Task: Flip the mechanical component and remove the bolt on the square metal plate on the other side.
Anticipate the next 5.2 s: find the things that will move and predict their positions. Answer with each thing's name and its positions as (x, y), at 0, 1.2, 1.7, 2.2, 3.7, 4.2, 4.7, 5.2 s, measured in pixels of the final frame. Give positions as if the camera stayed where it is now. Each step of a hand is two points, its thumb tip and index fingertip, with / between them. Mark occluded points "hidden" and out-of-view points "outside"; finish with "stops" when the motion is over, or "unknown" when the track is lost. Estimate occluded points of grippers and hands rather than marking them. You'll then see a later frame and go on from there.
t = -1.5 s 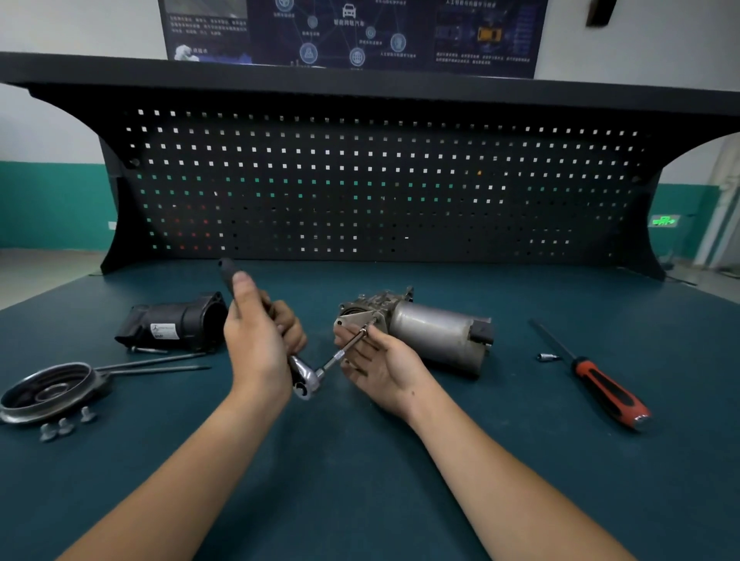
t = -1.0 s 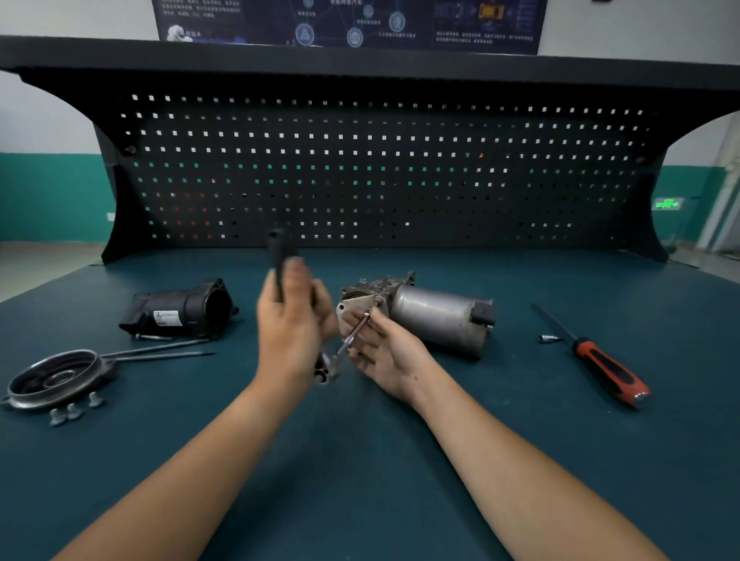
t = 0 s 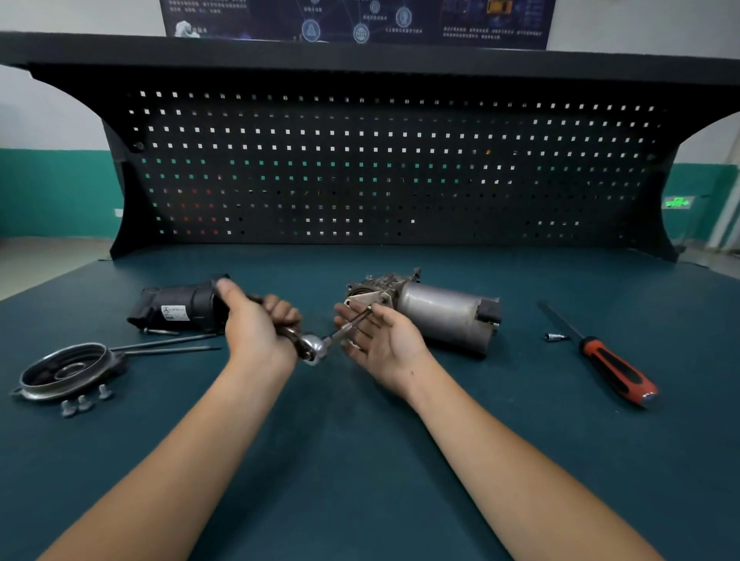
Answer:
ratchet wrench with extension bar: (308, 345) (389, 345) (310, 351) (356, 317) (325, 351) (357, 344) (321, 362) (313, 350)
left hand: (221, 270)/(253, 297) (393, 341)/(407, 316) (229, 260)/(267, 274) (360, 310)/(378, 300) (304, 252)/(322, 265) (327, 258)/(346, 274) (284, 248)/(308, 270) (227, 268)/(264, 288)
right hand: (366, 308)/(349, 303) (369, 318)/(363, 316) (368, 305)/(350, 304) (360, 307)/(345, 303) (364, 310)/(352, 314) stops

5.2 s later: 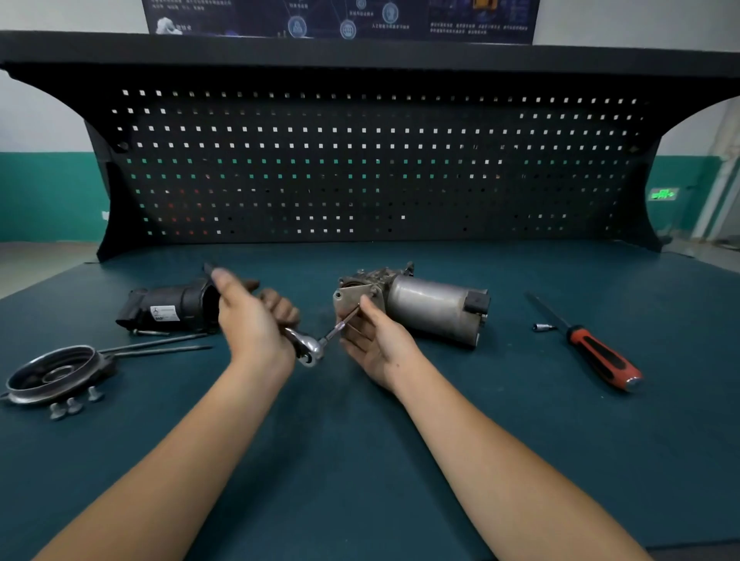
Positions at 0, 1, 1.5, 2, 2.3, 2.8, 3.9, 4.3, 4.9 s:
ratchet wrench with extension bar: (304, 346) (290, 345) (315, 348) (365, 329) (290, 346) (334, 294) (228, 346) (267, 395) (281, 401)
left hand: (215, 266)/(253, 285) (213, 274)/(249, 292) (238, 251)/(268, 270) (373, 333)/(377, 321) (208, 273)/(242, 293) (353, 299)/(353, 300) (198, 262)/(213, 290) (296, 305)/(294, 334) (351, 308)/(336, 301)
right hand: (356, 299)/(345, 307) (359, 304)/(344, 304) (362, 299)/(343, 304) (359, 306)/(352, 310) (348, 300)/(347, 303) (356, 303)/(350, 308) (372, 288)/(360, 290) (368, 296)/(364, 297) (369, 307)/(366, 308)

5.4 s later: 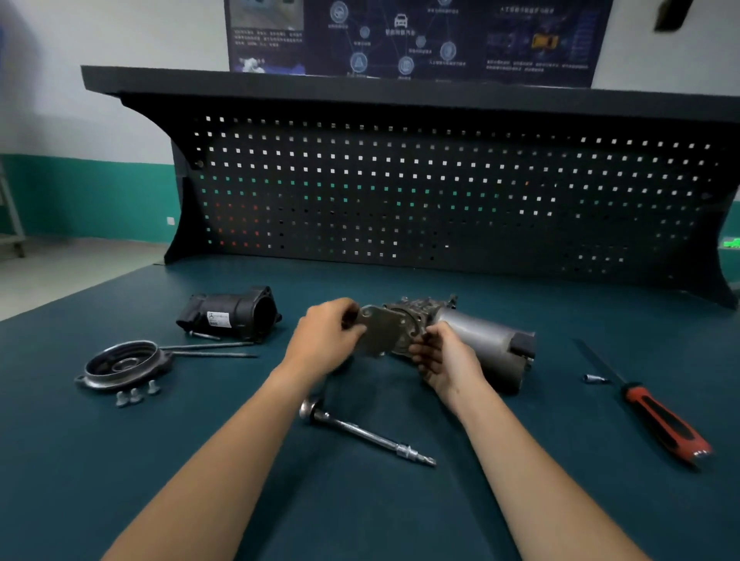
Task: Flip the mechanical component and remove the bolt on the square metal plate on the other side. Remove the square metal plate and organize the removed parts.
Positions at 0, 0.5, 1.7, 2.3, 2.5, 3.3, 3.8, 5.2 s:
ratchet wrench with extension bar: (321, 414) (321, 414) (321, 414) (321, 414) (321, 414) (321, 414) (321, 414) (355, 331)
silver motor with gearbox: (464, 342) (464, 342) (464, 342) (464, 342) (464, 342) (464, 342) (432, 339) (430, 349)
square metal plate: (377, 331) (39, 415) (31, 446) (31, 446) (31, 446) (31, 446) hidden hidden
small silver bolt: (424, 335) hidden (281, 391) hidden hidden (154, 387) stops
left hand: (361, 320)/(356, 311) (23, 411)/(21, 398) (267, 387)/(275, 391) (151, 385)/(149, 383) (151, 387)/(153, 387) (406, 317)/(393, 271) (385, 328)/(375, 301) (360, 269)/(361, 291)
right hand: (422, 333)/(415, 339) (376, 350)/(375, 353) (280, 401)/(278, 393) (296, 400)/(292, 391) (298, 401)/(294, 393) (489, 355)/(544, 328) (475, 350)/(509, 332) (370, 415)/(383, 362)

